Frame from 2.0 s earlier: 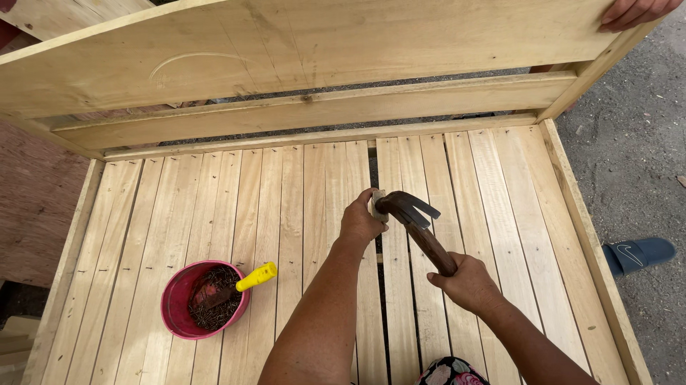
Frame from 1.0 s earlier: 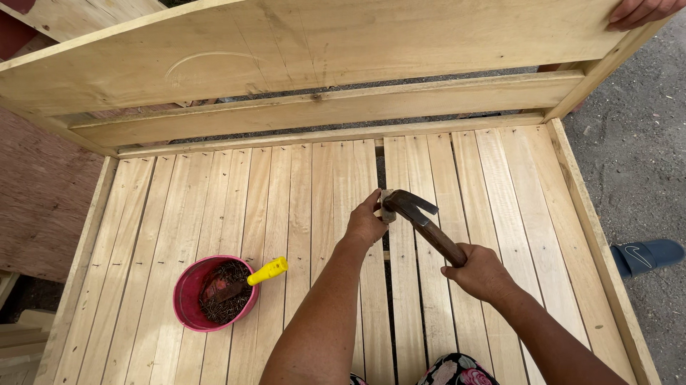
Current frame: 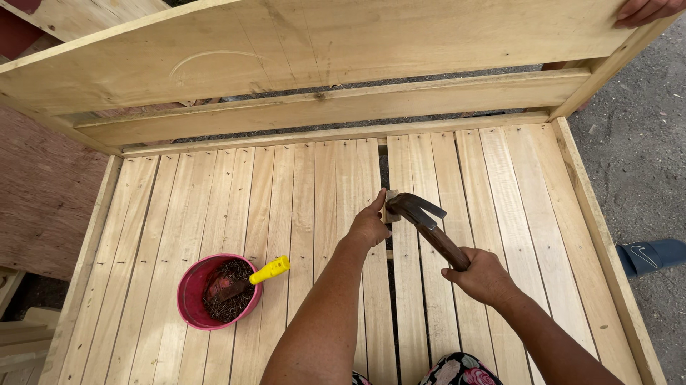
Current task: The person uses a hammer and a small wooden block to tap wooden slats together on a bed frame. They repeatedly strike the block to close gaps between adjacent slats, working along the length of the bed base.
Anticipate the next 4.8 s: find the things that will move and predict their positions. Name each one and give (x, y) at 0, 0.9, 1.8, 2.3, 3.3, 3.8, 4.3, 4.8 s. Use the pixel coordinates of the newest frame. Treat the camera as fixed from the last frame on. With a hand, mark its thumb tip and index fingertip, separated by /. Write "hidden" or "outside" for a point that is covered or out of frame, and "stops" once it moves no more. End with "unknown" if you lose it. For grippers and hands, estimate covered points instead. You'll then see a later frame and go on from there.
claw hammer: (429, 228) (430, 225) (446, 268) (460, 205) (442, 227) (421, 232) (424, 232) (439, 229)
left hand: (383, 236)/(381, 187) (383, 237)/(381, 188) (399, 231)/(384, 188) (398, 232)/(386, 189) (399, 224)/(386, 185) (399, 222)/(370, 181) (379, 225)/(370, 184) (372, 218)/(369, 198)
right hand: (443, 272)/(453, 276) (444, 270)/(453, 272) (456, 312)/(469, 317) (441, 250)/(455, 254) (446, 275)/(458, 281) (432, 274)/(443, 273) (436, 275)/(447, 277) (434, 263)/(446, 274)

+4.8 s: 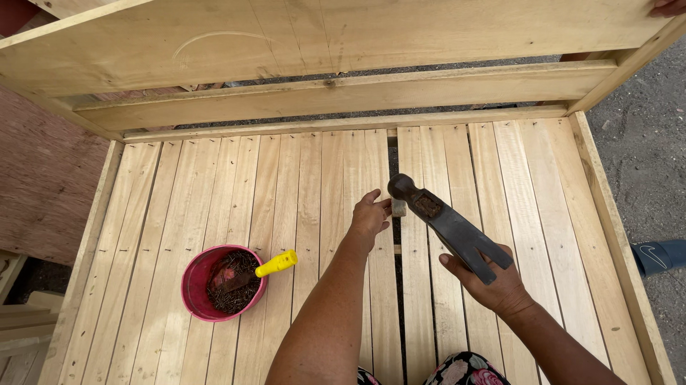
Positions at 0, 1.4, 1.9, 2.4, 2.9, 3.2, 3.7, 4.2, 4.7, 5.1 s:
claw hammer: (448, 225) (473, 270) (453, 268) (443, 266) (446, 258) (446, 256) (442, 257) (443, 256) (441, 251) (441, 257)
small wooden wedge block: (398, 206) (400, 192) (401, 192) (401, 192) (395, 197) (396, 203) (397, 217) (400, 219) (381, 220) (355, 224)
left hand: (379, 211)/(376, 191) (401, 197)/(396, 183) (402, 197)/(397, 182) (407, 206)/(396, 184) (407, 219)/(402, 193) (416, 217)/(403, 203) (407, 219)/(396, 218) (411, 219)/(402, 216) (386, 208)/(384, 222) (353, 211)/(358, 226)
right hand: (443, 260)/(454, 271) (456, 295)/(468, 304) (454, 299)/(459, 303) (464, 308)/(469, 299) (451, 300)/(460, 300) (449, 297)/(458, 301) (447, 299)/(457, 304) (454, 297)/(463, 300) (430, 281)/(444, 289) (429, 288)/(443, 296)

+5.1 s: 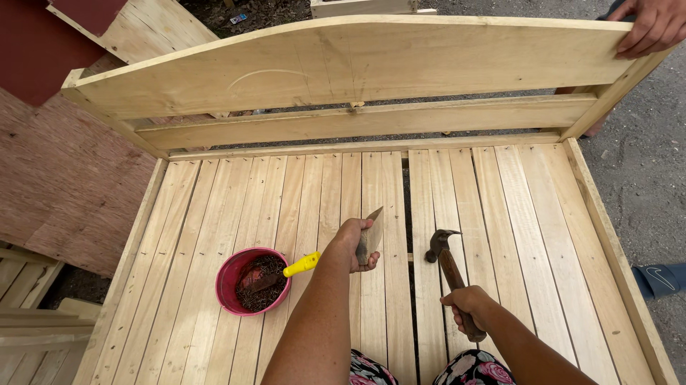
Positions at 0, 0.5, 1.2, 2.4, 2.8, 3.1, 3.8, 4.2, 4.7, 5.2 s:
claw hammer: (450, 269) (450, 271) (448, 270) (444, 269) (420, 204) (407, 199) (413, 211) (436, 164) (420, 208) (423, 162)
small wooden wedge block: (370, 234) (367, 231) (368, 229) (362, 212) (368, 205) (376, 198) (380, 204) (382, 199) stops
left hand: (369, 221)/(373, 236) (361, 220)/(365, 235) (362, 214)/(364, 226) (351, 210)/(350, 191) (357, 171)/(363, 185) (359, 175)/(369, 181) (353, 184)/(380, 181) (352, 185)/(381, 181) (389, 217)/(385, 181) (398, 220)/(387, 184)
right hand: (439, 300)/(453, 306) (442, 302)/(456, 307) (443, 303)/(454, 307) (446, 303)/(456, 307) (421, 247)/(434, 249) (416, 246)/(427, 245) (427, 257)/(434, 253) (425, 221)/(440, 226) (434, 257)/(444, 259) (424, 217)/(437, 217)

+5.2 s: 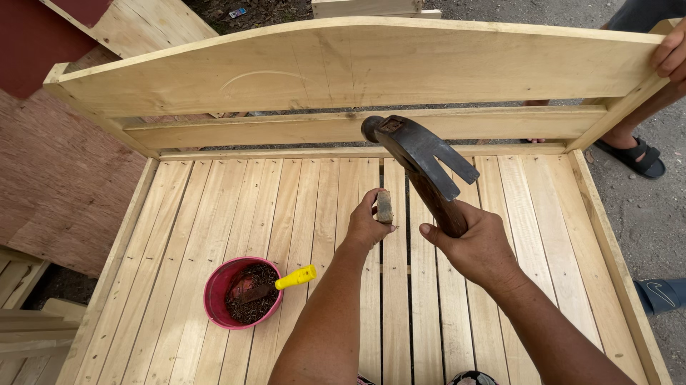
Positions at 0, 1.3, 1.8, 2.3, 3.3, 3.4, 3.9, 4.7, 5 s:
claw hammer: (424, 173) (417, 228) (421, 231) (436, 195) (418, 240) (419, 242) (429, 219) (453, 272) (448, 277)
small wooden wedge block: (384, 207) (386, 218) (387, 220) (385, 214) (383, 224) (382, 223) (383, 222) (382, 214) (376, 214)
left hand: (396, 230)/(386, 191) (392, 236)/(383, 196) (394, 238)/(386, 198) (391, 238)/(386, 199) (390, 243)/(385, 204) (389, 244)/(384, 206) (389, 243)/(383, 203) (395, 223)/(363, 204) (387, 220)/(375, 220)
right hand: (424, 231)/(437, 231) (428, 277)/(441, 281) (436, 283)/(443, 282) (434, 247)/(448, 254) (430, 276)/(441, 281) (433, 286)/(442, 290) (427, 264)/(441, 268) (461, 317)/(472, 323) (460, 323)/(470, 325)

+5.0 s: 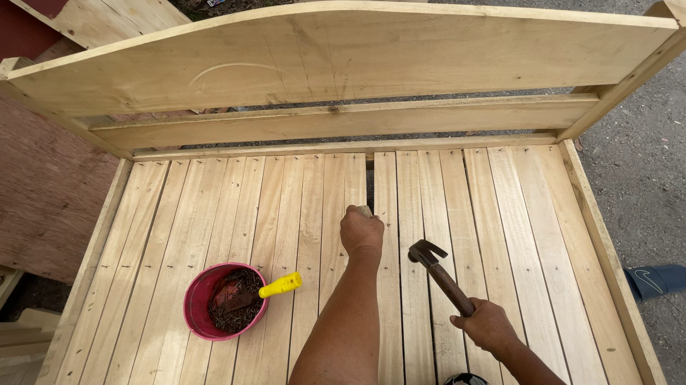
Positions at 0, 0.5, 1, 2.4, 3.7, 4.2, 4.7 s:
claw hammer: (439, 274) (434, 276) (449, 224) (453, 259) (443, 277) (452, 275) (416, 282)
small wooden wedge block: (364, 212) (371, 204) (374, 214) (377, 219) (379, 211) stops
left hand: (376, 217)/(364, 218) (380, 213)/(370, 211) (347, 186)/(371, 206) (376, 200)/(373, 212) (381, 194)/(375, 212) stops
right hand: (452, 320)/(462, 322) (442, 317)/(458, 326) (423, 264)/(434, 273) (443, 292)/(454, 291) (433, 310)/(447, 316) (430, 301)/(440, 309) (435, 319)/(441, 318)

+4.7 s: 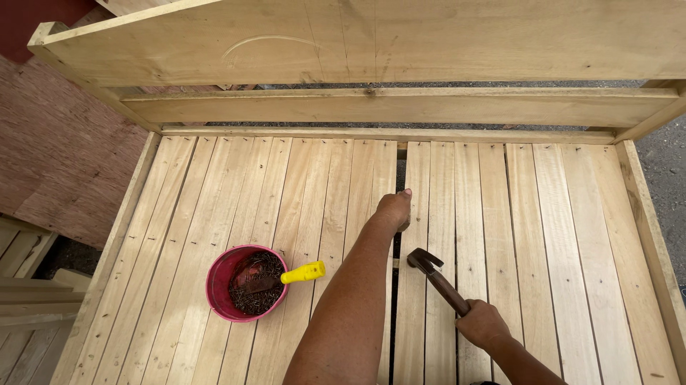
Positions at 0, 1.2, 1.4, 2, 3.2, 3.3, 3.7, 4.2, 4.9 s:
claw hammer: (437, 279) (437, 269) (437, 271) (437, 272) (439, 278) (439, 279) (437, 278) (434, 278) (427, 223)
small wooden wedge block: (405, 199) (405, 231) (406, 235) (404, 235) (356, 221) (353, 222) (356, 222) (363, 217) (379, 187)
left hand: (408, 189)/(405, 207) (415, 202)/(412, 212) (408, 215)/(394, 223) (409, 235)/(410, 233) (353, 215)/(361, 225) (349, 216)/(357, 226) (352, 210)/(357, 216) (360, 203)/(360, 208) (385, 212)/(373, 171)
right hand: (455, 319)/(460, 318) (443, 308)/(454, 311) (446, 311)/(455, 314) (448, 311)/(456, 313) (445, 316)/(453, 321) (446, 317)/(454, 322) (444, 316)/(450, 320) (449, 317)/(458, 319) (430, 272)/(442, 276)

